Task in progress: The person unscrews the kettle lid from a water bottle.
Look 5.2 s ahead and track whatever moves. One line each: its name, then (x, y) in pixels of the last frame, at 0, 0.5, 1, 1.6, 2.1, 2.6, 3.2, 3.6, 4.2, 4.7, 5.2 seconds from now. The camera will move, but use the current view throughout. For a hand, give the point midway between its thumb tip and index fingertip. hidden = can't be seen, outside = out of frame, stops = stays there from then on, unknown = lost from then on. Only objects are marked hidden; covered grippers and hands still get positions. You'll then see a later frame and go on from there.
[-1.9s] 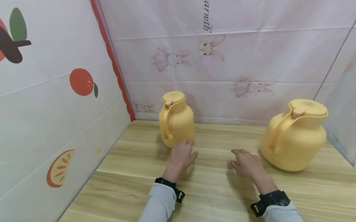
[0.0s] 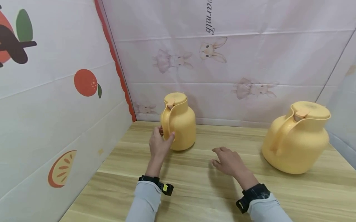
yellow thermos kettle: (180, 123) (179, 124) (179, 124) (182, 127) (185, 132) (189, 136) (195, 141) (201, 144) (207, 148) (214, 151) (220, 155)
yellow and white kettle lid: (176, 99) (176, 99) (176, 99) (178, 101) (183, 105) (187, 109) (194, 113) (200, 115) (208, 119) (216, 121) (223, 124)
left hand: (166, 130) (167, 128) (166, 126) (167, 130) (169, 134) (171, 140) (175, 143) (179, 146) (184, 150) (190, 151) (196, 152)
right hand: (209, 156) (204, 156) (203, 156) (205, 157) (211, 158) (214, 160) (221, 164) (225, 165) (232, 164) (237, 166) (245, 165)

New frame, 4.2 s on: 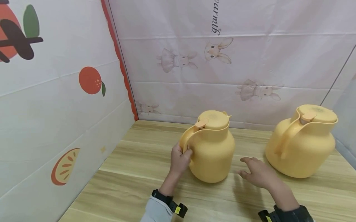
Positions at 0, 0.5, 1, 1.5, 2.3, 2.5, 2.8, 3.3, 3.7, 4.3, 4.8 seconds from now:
yellow thermos kettle: (212, 149) (218, 153) (225, 156) (229, 158) stops
yellow and white kettle lid: (214, 120) (221, 123) (229, 125) (233, 127) stops
left hand: (188, 150) (194, 152) (200, 153) (202, 154) (202, 153) (203, 153) (203, 152) (204, 152) (203, 153) (203, 155) (202, 156)
right hand: (236, 166) (241, 168) (249, 167) (254, 167) (252, 165) (252, 164) (252, 157) (253, 140) (251, 134) (240, 128) (226, 124)

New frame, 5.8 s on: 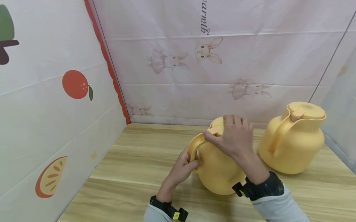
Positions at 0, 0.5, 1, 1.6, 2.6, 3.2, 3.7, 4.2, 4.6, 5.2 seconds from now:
right hand: (213, 127) (212, 127) (212, 128) (213, 130) (233, 142) (242, 135) unknown

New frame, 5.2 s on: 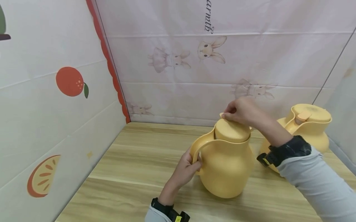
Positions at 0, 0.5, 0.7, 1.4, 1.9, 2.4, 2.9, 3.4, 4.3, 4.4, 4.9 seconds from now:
right hand: (220, 117) (210, 124) (210, 126) (215, 141) (219, 143) (238, 146) (253, 141) (255, 131) (248, 123) (249, 121) (241, 122)

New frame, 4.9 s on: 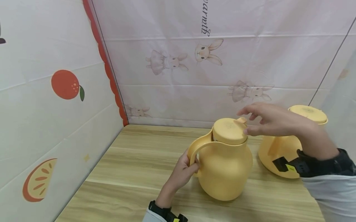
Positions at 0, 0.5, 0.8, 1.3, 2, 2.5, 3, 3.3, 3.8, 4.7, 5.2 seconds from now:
yellow and white kettle lid: (230, 130) (230, 130) (229, 130) (229, 130) (230, 127) (233, 123) (243, 124) (253, 127) (267, 133) (274, 148) (274, 157)
right hand: (238, 124) (224, 130) (219, 133) (218, 138) (218, 131) (221, 125) (232, 126) (241, 129) (255, 134) (262, 148) (262, 155)

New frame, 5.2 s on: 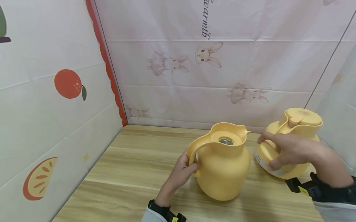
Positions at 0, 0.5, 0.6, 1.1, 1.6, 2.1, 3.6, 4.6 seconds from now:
yellow and white kettle lid: (271, 158) (268, 164) (268, 165) (268, 171) (268, 171) (269, 169) (266, 183) (264, 192)
right hand: (260, 155) (256, 163) (256, 164) (258, 169) (261, 168) (262, 167) (266, 183) (267, 192)

